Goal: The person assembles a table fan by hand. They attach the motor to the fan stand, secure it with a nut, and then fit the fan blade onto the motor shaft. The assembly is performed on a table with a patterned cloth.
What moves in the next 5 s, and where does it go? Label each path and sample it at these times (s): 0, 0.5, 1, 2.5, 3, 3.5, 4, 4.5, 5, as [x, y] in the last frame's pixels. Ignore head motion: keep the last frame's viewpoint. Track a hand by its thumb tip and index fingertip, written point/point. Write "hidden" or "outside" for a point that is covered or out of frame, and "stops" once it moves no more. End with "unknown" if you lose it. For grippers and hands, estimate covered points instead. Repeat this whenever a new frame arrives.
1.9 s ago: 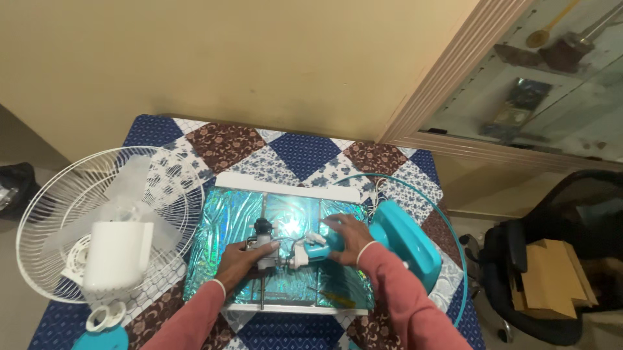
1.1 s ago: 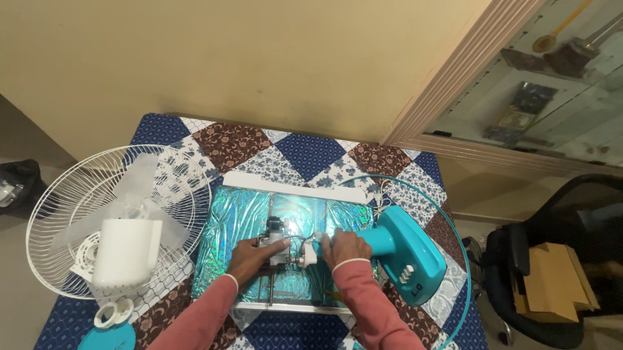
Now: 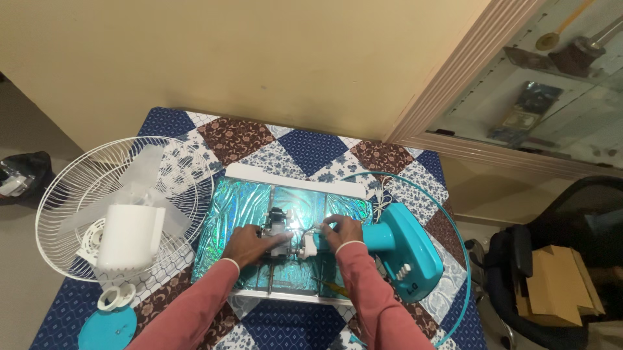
white plastic motor housing: [129, 238] [129, 238] [129, 238] [151, 229] [145, 222] [146, 217] [188, 227] [217, 236] [234, 250]
left hand: [290, 237]/[265, 247] [292, 246]/[267, 247] [266, 241]/[254, 237] [150, 251]/[127, 227] [122, 237]/[124, 207] [109, 236]/[128, 194] [141, 205]/[171, 197] [204, 202]/[227, 206] [216, 222]/[233, 222]
right hand: [321, 225]/[325, 221] [327, 245]/[330, 228] [324, 239]/[333, 220] [155, 259]/[193, 222] [158, 245]/[195, 209] [170, 240]/[193, 211] [212, 248]/[227, 242] [271, 246]/[273, 230] [300, 253]/[295, 239]

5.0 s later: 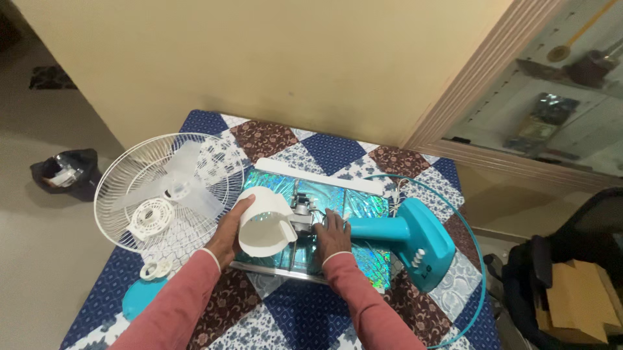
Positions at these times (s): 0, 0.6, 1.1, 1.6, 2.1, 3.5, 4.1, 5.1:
teal fan stand with motor: [384, 229] [384, 226] [389, 223] [391, 228] [392, 232] [390, 229] [397, 238] [392, 230]
white plastic motor housing: [266, 223] [254, 205] [256, 193] [282, 197] [296, 210] [309, 227] [313, 226] [305, 222]
left hand: [252, 197]/[264, 202] [243, 185]/[253, 194] [253, 178]/[245, 181] [285, 182]/[268, 187] [301, 191]/[273, 204] [305, 207]/[309, 219] [309, 206]/[314, 217] [295, 198]/[305, 218]
right hand: [321, 241]/[317, 226] [321, 251]/[321, 227] [331, 244]/[334, 226] [336, 248]/[340, 228] [334, 251]/[338, 231] [332, 250]/[328, 236] [338, 251]/[338, 215] [332, 226]/[334, 216]

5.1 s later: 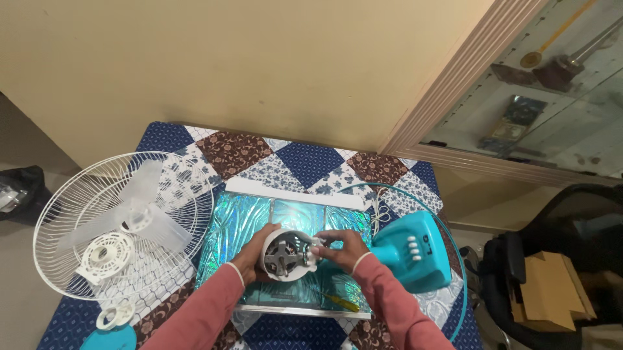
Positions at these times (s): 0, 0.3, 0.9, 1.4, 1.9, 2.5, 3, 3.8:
white plastic motor housing: [288, 255] [293, 252] [291, 252] [291, 255] [292, 256] [292, 258] [291, 259] [270, 268]
left hand: [276, 224]/[287, 244] [279, 221]/[292, 242] [278, 220]/[292, 243] [280, 222]/[291, 242] [280, 224]/[292, 242] [280, 226]/[289, 242] [281, 228]/[291, 245] [265, 232]/[282, 250]
right hand: [317, 251]/[319, 239] [328, 245]/[327, 237] [311, 243]/[310, 242] [317, 260]/[305, 238] [311, 246]/[328, 238] [337, 262]/[331, 239] [342, 272]/[341, 253] [348, 267]/[340, 253]

